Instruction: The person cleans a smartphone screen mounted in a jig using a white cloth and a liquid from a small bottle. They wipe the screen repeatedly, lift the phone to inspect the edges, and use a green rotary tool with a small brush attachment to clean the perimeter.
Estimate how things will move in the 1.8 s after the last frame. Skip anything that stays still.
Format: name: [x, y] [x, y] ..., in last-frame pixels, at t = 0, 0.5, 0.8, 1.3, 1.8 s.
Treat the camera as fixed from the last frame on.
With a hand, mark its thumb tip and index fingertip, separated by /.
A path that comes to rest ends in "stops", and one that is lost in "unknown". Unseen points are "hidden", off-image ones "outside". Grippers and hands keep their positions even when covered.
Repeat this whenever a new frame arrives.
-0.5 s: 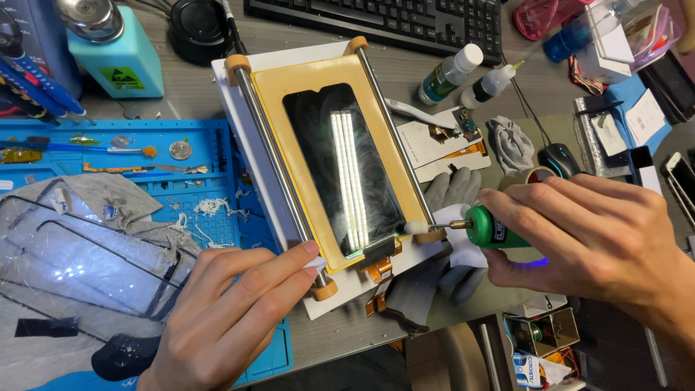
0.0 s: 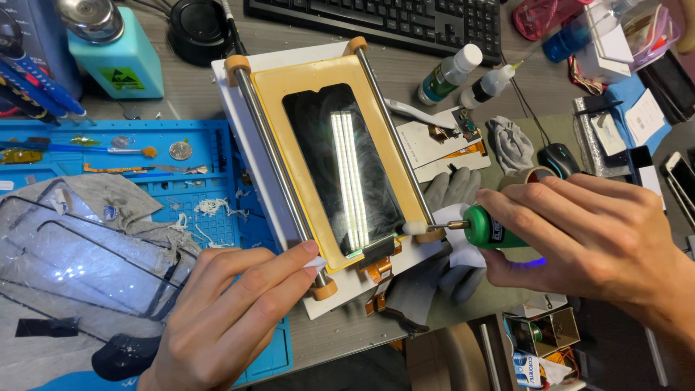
right hand: [467, 256]/[481, 199] [469, 243]/[484, 198] [474, 243]/[484, 202] [465, 247]/[482, 201] [467, 256]/[488, 199]

